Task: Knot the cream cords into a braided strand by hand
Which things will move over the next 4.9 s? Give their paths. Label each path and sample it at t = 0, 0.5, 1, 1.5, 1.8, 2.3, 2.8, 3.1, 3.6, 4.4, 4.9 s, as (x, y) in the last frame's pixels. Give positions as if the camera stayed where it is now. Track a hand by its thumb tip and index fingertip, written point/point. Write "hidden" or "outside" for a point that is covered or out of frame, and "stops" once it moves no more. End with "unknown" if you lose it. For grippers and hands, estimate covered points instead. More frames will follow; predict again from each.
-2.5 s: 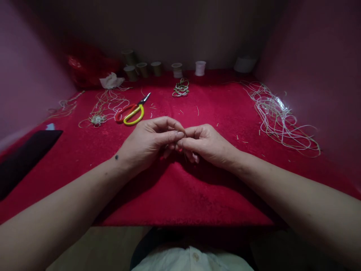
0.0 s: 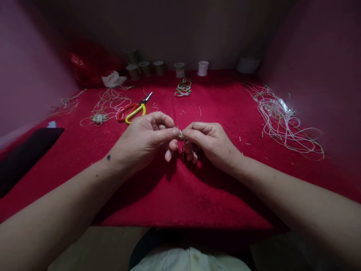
green and cream braided cord strand: (182, 139) (181, 141) (181, 141) (182, 142) (182, 142) (182, 141) (183, 145) (183, 152) (182, 145) (187, 143) (188, 143)
left hand: (184, 133)/(176, 128) (184, 136)/(175, 128) (183, 136)/(178, 128) (184, 133)/(180, 126) (185, 134)/(179, 126) (184, 135)/(179, 127) (187, 136)/(184, 130) (188, 138)/(189, 136) (182, 131)/(180, 132) (183, 132)/(186, 136) (181, 133)/(184, 136)
right hand: (180, 133)/(183, 144) (179, 137)/(182, 147) (183, 141)/(183, 147) (182, 138)/(184, 145) (183, 136)/(184, 144) (180, 136)/(182, 144) (183, 142)/(185, 148) (185, 150)/(183, 154) (185, 144)/(186, 149) (190, 134)/(189, 138) (189, 135)/(188, 138)

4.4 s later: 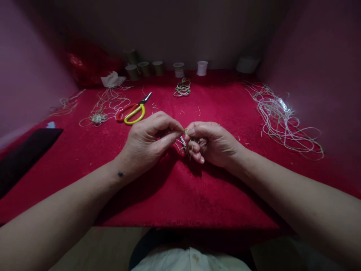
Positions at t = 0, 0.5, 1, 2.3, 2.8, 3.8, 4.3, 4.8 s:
green and cream braided cord strand: (186, 143) (186, 143) (185, 141) (187, 138) (188, 137) (186, 135) (180, 144) (181, 143)
left hand: (182, 132)/(184, 136) (180, 133)/(183, 136) (183, 136)/(186, 133) (182, 139)/(189, 139) (184, 139)/(188, 141) (184, 143)/(189, 145) (183, 132)/(181, 133) (181, 133)/(181, 135)
right hand: (189, 134)/(188, 138) (188, 135)/(187, 138) (185, 136)/(187, 139) (187, 129)/(187, 132) (185, 129)/(187, 133) (186, 127)/(188, 131) (182, 133)/(182, 144) (182, 136)/(180, 142)

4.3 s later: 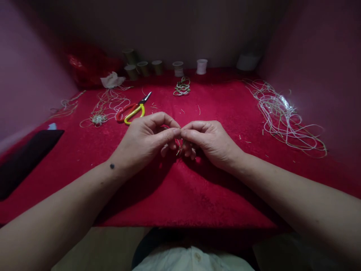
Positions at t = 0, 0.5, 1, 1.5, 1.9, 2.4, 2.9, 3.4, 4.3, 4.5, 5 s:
green and cream braided cord strand: (180, 144) (181, 142) (181, 144) (182, 141) (184, 136) (182, 135) (181, 131) (181, 132) (179, 139) stops
left hand: (183, 132)/(181, 132) (182, 133)/(181, 134) (181, 134)/(180, 135) (182, 132)/(180, 133) (183, 127)/(179, 135) (183, 132)/(177, 137) (169, 120)/(166, 121) (179, 121)/(181, 126) (178, 138)/(180, 141) stops
right hand: (182, 132)/(183, 144) (182, 135)/(180, 141) (180, 133)/(180, 144) (181, 133)/(186, 143) (185, 126)/(187, 136) (184, 126)/(184, 135) (186, 121)/(187, 130) (184, 122)/(184, 132) (181, 132)/(185, 144) (181, 134)/(186, 145) (183, 135)/(186, 146)

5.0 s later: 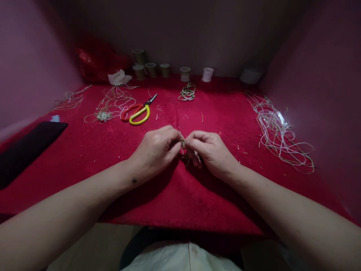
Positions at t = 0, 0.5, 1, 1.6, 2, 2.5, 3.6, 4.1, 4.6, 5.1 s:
left hand: (179, 142)/(182, 145) (186, 145)/(188, 144) (184, 136)/(187, 141) (180, 138)/(181, 138) (182, 138)/(184, 139) (183, 138)/(185, 139) (185, 148)/(186, 152) (185, 133)/(181, 130) (189, 140)/(186, 143) (187, 142)/(184, 143)

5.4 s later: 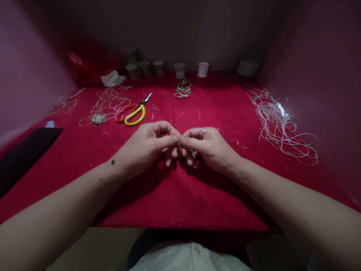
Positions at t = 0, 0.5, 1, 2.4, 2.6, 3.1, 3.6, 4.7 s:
left hand: (183, 140)/(180, 140) (182, 141)/(178, 141) (182, 140)/(180, 137) (183, 138)/(181, 137) (182, 135)/(179, 135) (180, 134)/(179, 130) (181, 140)/(179, 142) (180, 142)/(178, 143)
right hand: (177, 138)/(184, 151) (178, 139)/(183, 148) (179, 139)/(184, 147) (181, 143)/(186, 148) (183, 147)/(185, 150) (183, 144)/(186, 148) (182, 142)/(186, 146) (180, 140)/(185, 145)

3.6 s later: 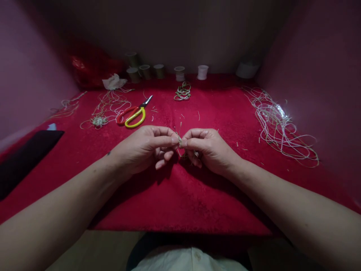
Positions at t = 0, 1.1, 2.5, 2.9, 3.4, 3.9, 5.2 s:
left hand: (180, 142)/(178, 144) (180, 145)/(178, 146) (181, 144)/(177, 144) (181, 141)/(179, 141) (180, 141)/(181, 140) (182, 143)/(185, 141) (185, 140)/(182, 141)

